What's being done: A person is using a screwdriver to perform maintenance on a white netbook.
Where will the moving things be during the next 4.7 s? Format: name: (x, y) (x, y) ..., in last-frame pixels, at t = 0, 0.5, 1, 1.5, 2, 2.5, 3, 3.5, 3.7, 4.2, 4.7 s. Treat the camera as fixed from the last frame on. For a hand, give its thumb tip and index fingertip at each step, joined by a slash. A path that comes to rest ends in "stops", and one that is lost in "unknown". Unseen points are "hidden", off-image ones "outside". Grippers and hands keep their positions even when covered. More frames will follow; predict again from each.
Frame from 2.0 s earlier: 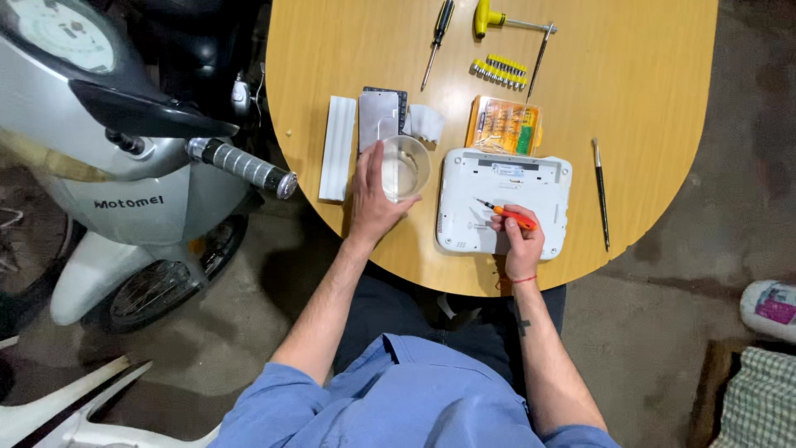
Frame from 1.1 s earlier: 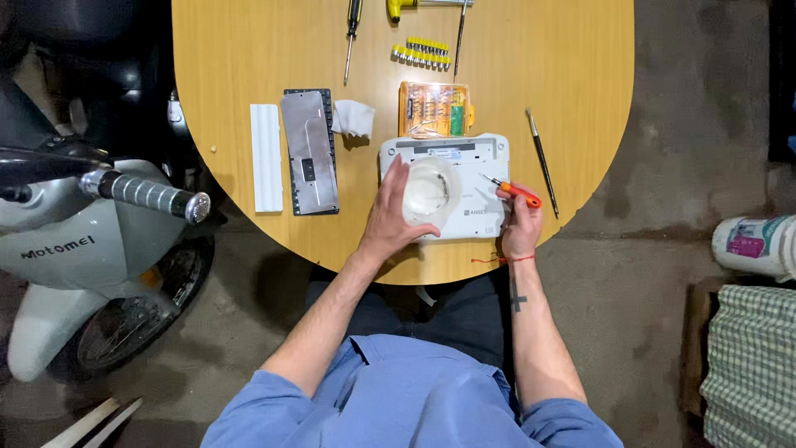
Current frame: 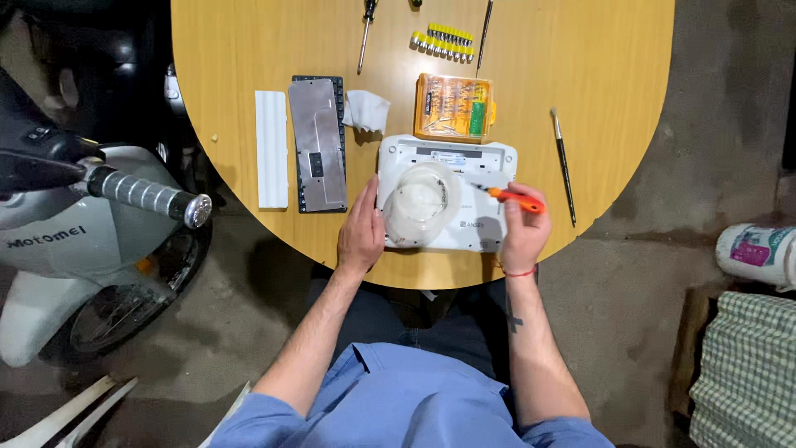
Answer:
orange-handled screwdriver: (512, 197) (438, 199) (426, 197) (456, 193) (481, 197) (477, 199) (478, 202) (476, 205) (472, 210) (479, 207) (518, 211)
left hand: (374, 212)/(377, 179) (376, 211)/(383, 181) (377, 210)/(384, 181) (378, 212)/(382, 181) (415, 205)/(413, 186) (432, 207)/(435, 189) (428, 201)/(430, 197) (427, 202)/(427, 197) (425, 201)/(427, 199) (430, 204)/(432, 195) (445, 229)/(426, 180)
right hand: (509, 197)/(514, 188) (432, 203)/(439, 194) (421, 201)/(427, 192) (455, 196)/(462, 189) (487, 199)/(491, 188) (486, 200)/(488, 188) (485, 202)/(488, 190) (474, 208)/(484, 192) (465, 216)/(473, 203) (476, 210)/(485, 195) (521, 216)/(532, 200)

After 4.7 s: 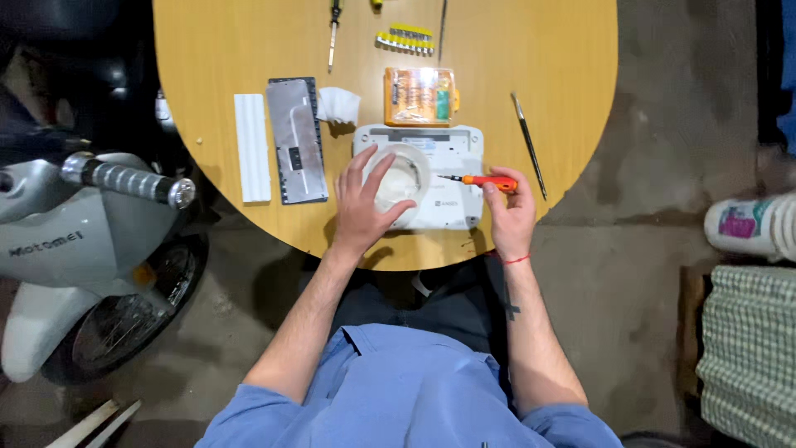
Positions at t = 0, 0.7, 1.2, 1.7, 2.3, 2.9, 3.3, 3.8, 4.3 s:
orange-handled screwdriver: (484, 180) (519, 221) (507, 223) (503, 221) (495, 216) (490, 213) (489, 212) hidden hidden
left hand: (417, 201)/(393, 154) (468, 229)/(470, 195) (470, 226)/(470, 195) (470, 226)/(472, 194) (471, 225)/(473, 195) (469, 227)/(474, 195) (474, 229)/(477, 197) (504, 217)/(504, 213) (494, 208)/(506, 213)
right hand: (488, 184)/(496, 169) (517, 223)/(526, 206) (506, 227)/(509, 211) (499, 225)/(500, 208) (492, 221)/(490, 200) (487, 218)/(485, 201) (483, 219)/(485, 204) (478, 224)/(489, 212) (505, 183)/(502, 170)

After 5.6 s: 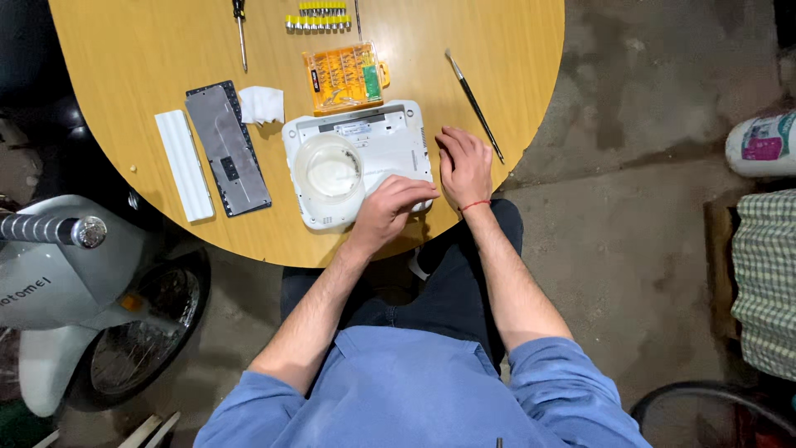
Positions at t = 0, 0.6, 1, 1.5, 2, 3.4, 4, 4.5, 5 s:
left hand: (425, 197)/(437, 196) (432, 199)/(443, 197) (431, 199)/(437, 184) (437, 205)/(434, 197) (435, 197)/(446, 196) (432, 202)/(435, 198) (430, 200)/(437, 199) (440, 208)/(439, 200) (437, 204)/(443, 197)

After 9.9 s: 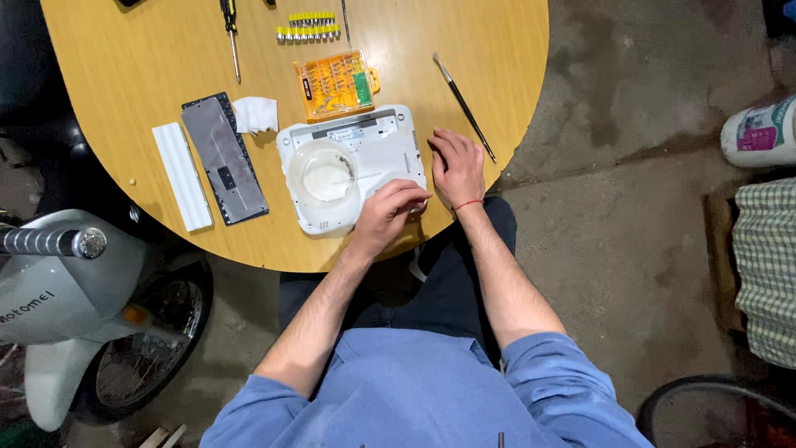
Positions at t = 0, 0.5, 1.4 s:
left hand: (423, 199)/(429, 196) (423, 202)/(433, 193) (386, 178)/(377, 165)

